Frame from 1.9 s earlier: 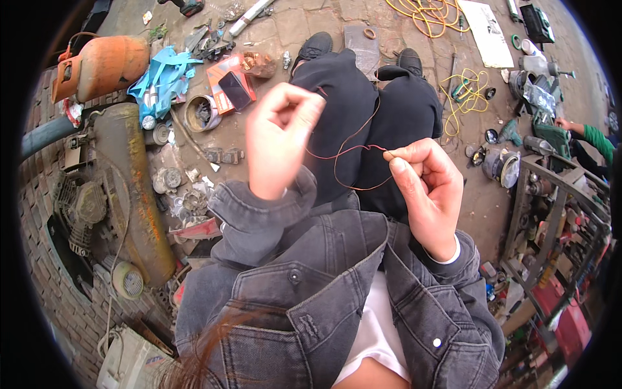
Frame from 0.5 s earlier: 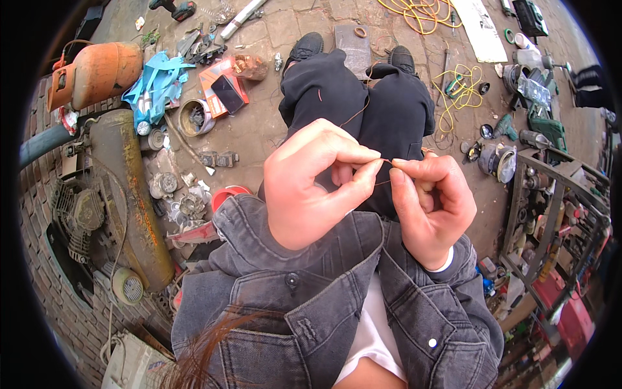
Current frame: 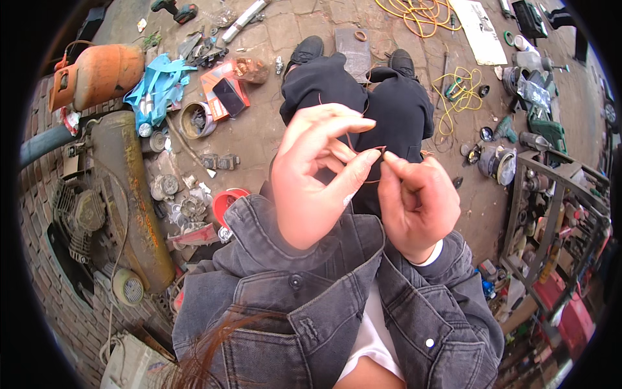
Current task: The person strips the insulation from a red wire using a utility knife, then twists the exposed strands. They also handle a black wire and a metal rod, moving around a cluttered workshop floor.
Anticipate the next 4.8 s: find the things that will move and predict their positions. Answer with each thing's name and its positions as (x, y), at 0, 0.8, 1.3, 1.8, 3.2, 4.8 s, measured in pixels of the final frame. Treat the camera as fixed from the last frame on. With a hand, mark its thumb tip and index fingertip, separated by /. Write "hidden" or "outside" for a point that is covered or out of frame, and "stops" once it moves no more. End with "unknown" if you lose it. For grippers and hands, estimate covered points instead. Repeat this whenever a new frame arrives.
thin red wire with exposed copper: (381, 149) (384, 151) (384, 156) (398, 179) (420, 196) (394, 171)
left hand: (370, 154)/(366, 136) (372, 168)/(377, 156) (377, 174)/(385, 162) (388, 196)/(393, 203) (401, 264)/(388, 279) (355, 160)/(364, 150)
right hand: (386, 169)/(391, 159) (398, 164)/(400, 145) (403, 167)/(401, 157) (408, 197)/(409, 190) (471, 253)/(461, 265) (416, 194)/(414, 188)

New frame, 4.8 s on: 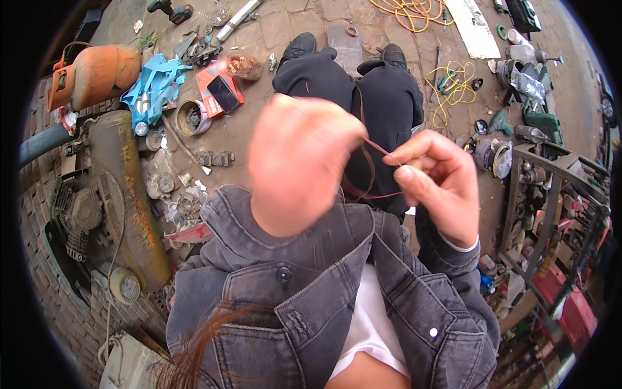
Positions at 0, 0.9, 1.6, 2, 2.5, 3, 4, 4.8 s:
thin red wire with exposed copper: (377, 148) (499, 95) (352, 140) (344, 124) (327, 126) (329, 166) (318, 142) (333, 133)
orange-handled scissors: hidden (401, 139) (401, 139) (401, 139) (401, 139) (401, 139) (410, 139) (423, 137)
right hand: (402, 172)/(400, 166) (516, 149)/(512, 147) (401, 160)/(399, 165) (389, 147)/(387, 146) (348, 141)/(349, 139) (385, 190)/(387, 191) (393, 146)/(399, 152) (383, 137)/(386, 140)

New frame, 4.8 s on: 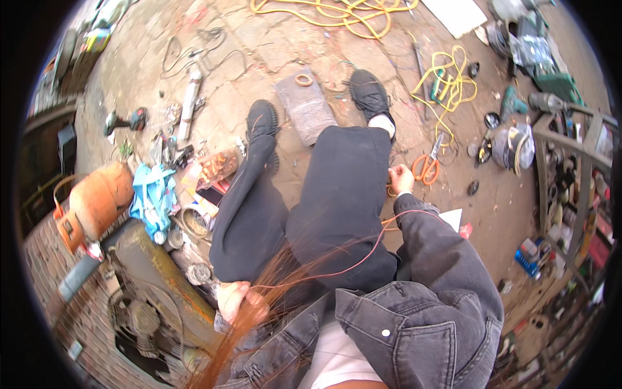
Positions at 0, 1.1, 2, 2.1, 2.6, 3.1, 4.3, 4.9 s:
thin red wire with exposed copper: (306, 279) (302, 262) (313, 287) (318, 286) (328, 292) (332, 283) (403, 340) (427, 344)
left hand: (246, 291)/(246, 290) (313, 297)/(305, 290) (310, 291)/(303, 290) (313, 291)/(307, 291) (320, 295)/(318, 291) (224, 256)/(219, 248) (238, 306)/(235, 298) (218, 331)/(212, 319)
right hand: (388, 170)/(392, 172) (333, 281)/(335, 282) (321, 290)/(322, 288) (323, 289)/(323, 287) (337, 300)/(335, 296) (416, 311)/(423, 302) (479, 344)/(485, 340) (479, 346)/(483, 340)

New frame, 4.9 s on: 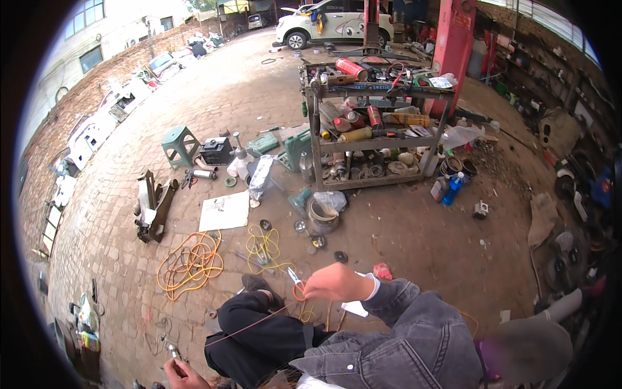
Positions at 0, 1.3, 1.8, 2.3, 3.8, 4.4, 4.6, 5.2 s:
thin red wire with exposed copper: (248, 326) (209, 324) (214, 348) (224, 349) (243, 311) (259, 306) (265, 307) (264, 302)
left hand: (172, 359)/(172, 359) (190, 368)/(189, 366) (219, 354)/(215, 351) (227, 352)/(222, 348) (263, 309)/(259, 303) (285, 313)/(277, 296) (289, 314)/(282, 298) (286, 300)/(281, 292)
right hand: (311, 297)/(309, 292) (262, 262)/(262, 260) (223, 342)/(215, 334) (228, 351)/(227, 348) (312, 103)/(316, 103) (308, 94)/(312, 95) (311, 93)/(312, 95) (311, 99)/(318, 98)

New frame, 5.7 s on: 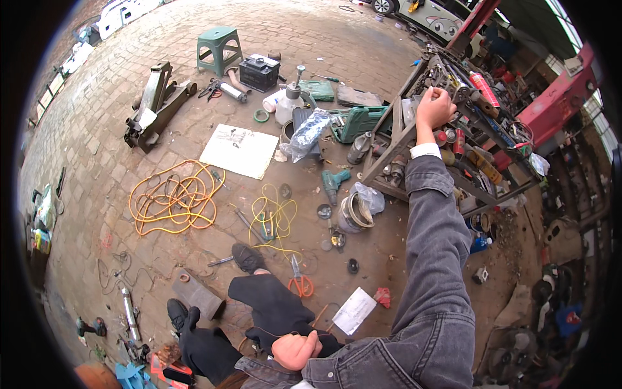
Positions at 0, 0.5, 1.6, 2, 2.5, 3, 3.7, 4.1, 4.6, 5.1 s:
thin red wire with exposed copper: (287, 335) hidden (180, 349) (188, 365) (175, 380) outside outside outside outside outside
black utility knife: (222, 261) (222, 261) (222, 261) (220, 255) (236, 246) outside outside outside outside outside
left hand: (315, 341)/(315, 333) (320, 339)/(318, 328) (194, 367)/(187, 368) (202, 373)/(196, 371) (179, 338)/(176, 335) outside outside outside outside outside
right hand: (429, 88)/(433, 90) (347, 176)/(347, 174) (214, 239)/(214, 238) (227, 258)/(224, 253) (240, 239)/(244, 235) outside outside outside outside outside

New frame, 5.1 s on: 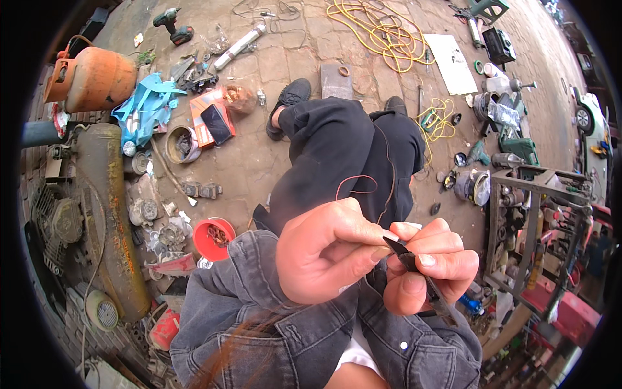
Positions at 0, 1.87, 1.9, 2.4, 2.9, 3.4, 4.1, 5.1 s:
thin red wire with exposed copper: (382, 214) (380, 205) (380, 205) (365, 187) (363, 182) (368, 184) (364, 175) (369, 203)
black utility knife: (423, 277) (411, 268) (410, 268) (391, 258) (381, 252) (370, 249) (380, 240) (406, 245)
left hand: (379, 251)/(382, 239) (373, 244)/(371, 228) (372, 243)/(370, 227) (361, 225)/(356, 214) (354, 206)/(354, 200) (349, 194)/(354, 196) (341, 192)/(342, 188) (354, 208)/(363, 193)
right hand: (398, 289)/(423, 260) (381, 244)/(407, 238) (381, 243)/(406, 237) (369, 232)/(392, 227) (361, 229)/(383, 226) (352, 227)/(373, 222) (339, 214)/(357, 200) (362, 231)/(380, 217)

